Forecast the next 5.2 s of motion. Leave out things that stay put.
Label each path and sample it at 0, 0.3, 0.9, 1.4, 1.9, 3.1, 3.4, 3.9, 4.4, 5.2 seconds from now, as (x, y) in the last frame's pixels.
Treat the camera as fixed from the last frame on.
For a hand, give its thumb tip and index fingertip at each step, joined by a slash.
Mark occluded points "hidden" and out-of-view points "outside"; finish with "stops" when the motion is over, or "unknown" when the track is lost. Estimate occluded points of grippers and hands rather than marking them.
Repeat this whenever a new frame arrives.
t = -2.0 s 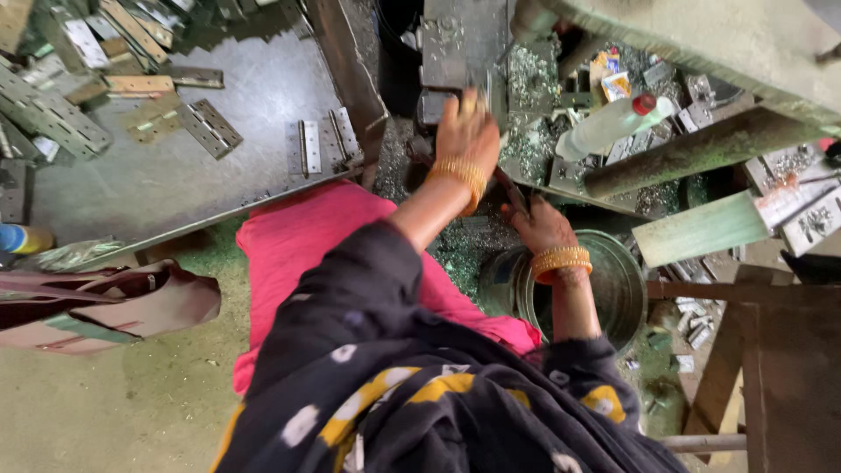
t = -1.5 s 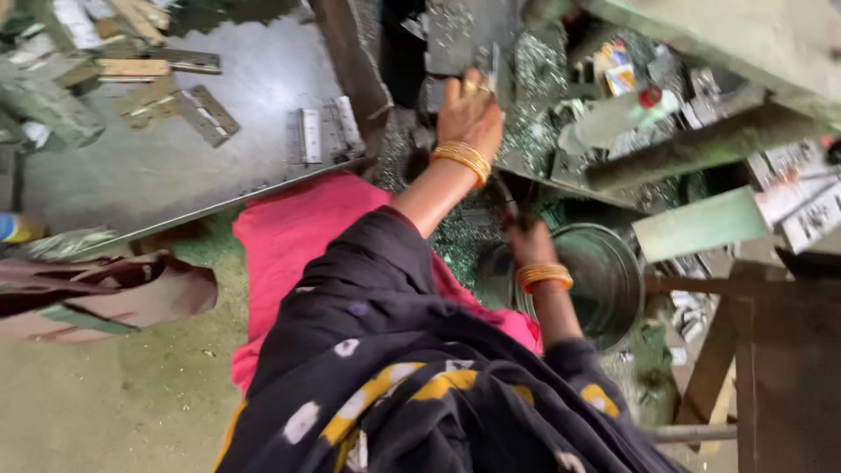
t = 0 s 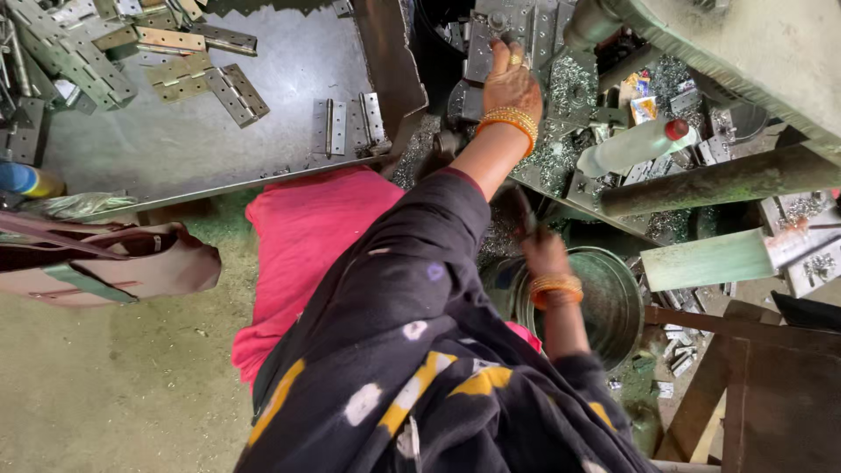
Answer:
grey steel hinge: (526, 29) (551, 42) (551, 42) (551, 42) (551, 42) (551, 42) (551, 42) hidden hidden hidden
shiny silver hinge: (330, 127) (330, 127) (394, 125) (457, 123) (530, 118) (535, 103) (535, 65) (545, 31) hidden hidden
left hand: (522, 93)/(515, 84) (509, 98)/(515, 71) (326, 123)/(314, 105) (442, 122)/(441, 82) (528, 144)/(525, 136) (530, 126)/(524, 121) (528, 112)/(520, 111) (526, 96)/(518, 99) (523, 144)/(509, 114) (526, 154)/(516, 145)
right hand: (521, 235)/(526, 234) (516, 241)/(524, 246) (519, 239)/(525, 238) (514, 247)/(526, 248) (537, 239)/(553, 240) (524, 247)/(532, 249) (523, 247)/(531, 249) (530, 246)/(533, 245) (534, 243)/(555, 231) (537, 238)/(549, 219)

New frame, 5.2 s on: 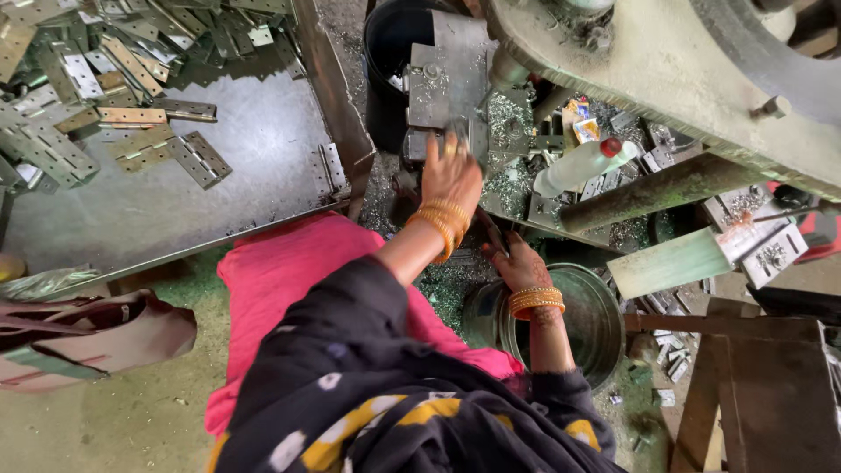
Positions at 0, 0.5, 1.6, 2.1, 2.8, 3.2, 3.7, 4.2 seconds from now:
bent metal lever handle: (486, 226) (483, 238) (479, 232) (470, 213) (481, 201) (485, 218) (489, 228) (494, 229)
silver steel hinge: (328, 168) (328, 168) (328, 168) (330, 169) (287, 183) (442, 148) (465, 139) (468, 123)
grey steel hinge: (469, 138) (464, 122) (468, 77) stops
left hand: (469, 177)/(460, 171) (473, 162)/(465, 160) (468, 125)/(462, 110) (332, 177)/(317, 141) (268, 174)/(266, 160) (428, 157)/(423, 125) (472, 169)/(463, 170) (470, 154)/(461, 157)
right hand: (495, 252)/(504, 233) (494, 267)/(493, 264) (480, 265)/(486, 259) (520, 229)/(530, 220) (511, 221)/(523, 217) (502, 235)/(519, 230) (498, 259)/(508, 248) (492, 262)/(500, 261)

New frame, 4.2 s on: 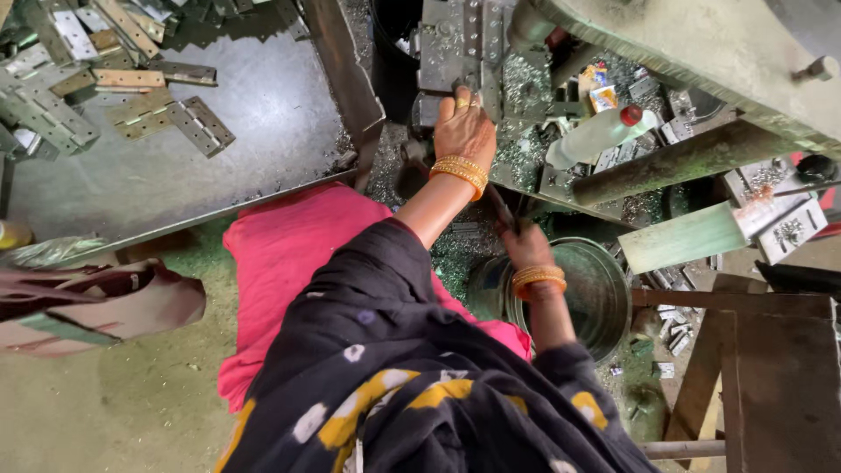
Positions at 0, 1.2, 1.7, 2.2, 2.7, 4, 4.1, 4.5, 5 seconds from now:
bent metal lever handle: (499, 204) (489, 213) (491, 198) (504, 210) (503, 219) (483, 206) (486, 205) (492, 202) (483, 198)
silver steel hinge: (478, 87) (480, 47) (480, 10) (480, 10) (480, 10) (480, 10) hidden hidden hidden
dark steel hinge: (202, 126) (202, 126) (202, 126) (202, 126) (202, 126) (202, 126) (202, 126) (239, 154) (266, 159)
brass-coloured hinge: (145, 114) (145, 114) (145, 114) (145, 114) (145, 114) (145, 114) (145, 114) (154, 132) (181, 156)
grey steel hinge: hidden hidden hidden (483, 126) (483, 107) (490, 53) stops
left hand: (478, 122)/(469, 125) (480, 97)/(471, 93) (475, 160)/(489, 145) (481, 154)/(474, 143) (470, 146)/(471, 140) (404, 115)/(399, 97) (352, 120)/(346, 115) (245, 153)/(212, 135) (265, 162)/(268, 159)
right hand: (497, 238)/(505, 237) (499, 243)/(502, 242) (500, 214)/(518, 197) (506, 227)/(520, 202) (504, 245)/(501, 246) (496, 246)/(508, 252) (497, 248)/(508, 255) (497, 247)/(504, 252) (491, 238)/(502, 245)

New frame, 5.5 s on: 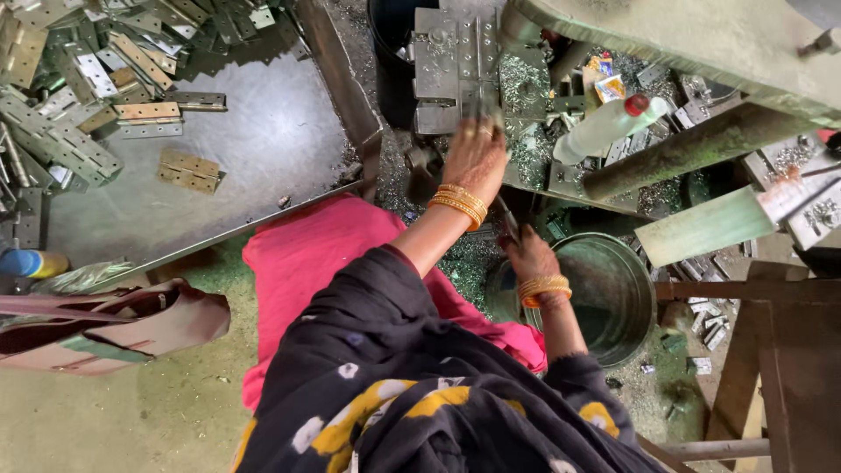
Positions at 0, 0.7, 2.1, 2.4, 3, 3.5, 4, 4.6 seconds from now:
bent metal lever handle: (505, 213) (503, 210) (497, 193) (498, 201) (507, 201) (497, 207) (499, 205) (493, 193)
dark steel hinge: (481, 108) (477, 89) (465, 44) hidden hidden hidden hidden hidden
grey steel hinge: hidden hidden hidden (516, 112) (478, 88) (477, 68) (472, 61) (438, 36)
left hand: (489, 147)/(489, 119) (486, 128)/(476, 108) (475, 106)/(462, 90) (497, 129)/(519, 101) (484, 126)/(477, 125) (482, 118)/(474, 125) (480, 101)/(474, 100) (452, 90)/(449, 81)

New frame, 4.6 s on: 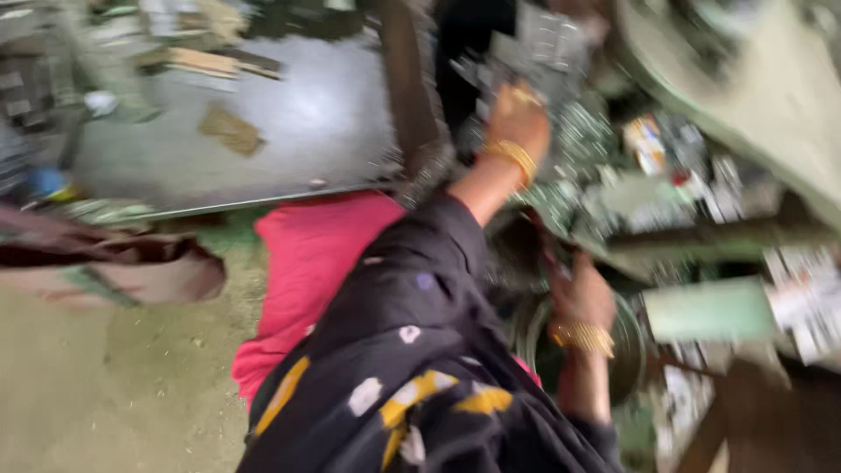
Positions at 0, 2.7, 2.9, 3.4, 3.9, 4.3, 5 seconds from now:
bent metal lever handle: (541, 234) (555, 215) (558, 220) (572, 222) (548, 214) (547, 216) (550, 241)
dark brown hinge: hidden (270, 93) (296, 107) stops
brown and grey hinge: hidden (177, 69) (177, 69) (245, 87) (247, 132) (251, 128) (557, 140)
left hand: (538, 126)/(536, 117) (283, 118)/(272, 116) (261, 98)/(245, 90) (270, 102)/(260, 94) (265, 151)/(251, 131) (248, 139)/(249, 125) (532, 151)/(535, 125)
right hand: (555, 273)/(570, 266) (616, 250)/(616, 247) (626, 246)/(625, 244) (625, 251)/(627, 248) (594, 258)/(610, 257) (584, 260)/(598, 270) (545, 273)/(566, 272)

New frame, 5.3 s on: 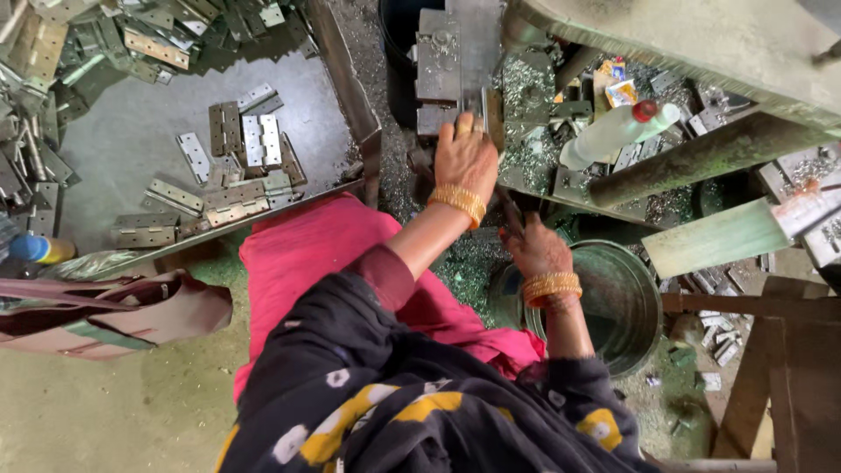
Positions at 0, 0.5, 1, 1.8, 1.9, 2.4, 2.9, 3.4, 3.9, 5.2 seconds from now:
brown and grey hinge: (481, 113) (478, 92) (477, 65) hidden hidden hidden hidden hidden hidden hidden
bronze-tinted hinge: hidden hidden hidden (488, 104) (494, 137) (483, 120) (485, 95) (489, 71) (483, 66) (499, 48)
left hand: (481, 142)/(474, 145) (483, 127)/(476, 126) (472, 103)/(470, 108) (480, 147)/(477, 123) (477, 164)/(484, 147) (484, 143)/(477, 138) (482, 122)/(476, 123) (488, 121)/(482, 126) (474, 95)/(473, 88) (253, 161)/(237, 152)
right hand: (510, 231)/(529, 217) (509, 238)/(525, 246) (506, 238)/(517, 242) (514, 230)/(523, 222) (511, 229)/(520, 219) (510, 233)/(521, 219) (511, 237)/(520, 229) (512, 235)/(522, 234) (502, 240)/(513, 238) (508, 251)/(520, 250)

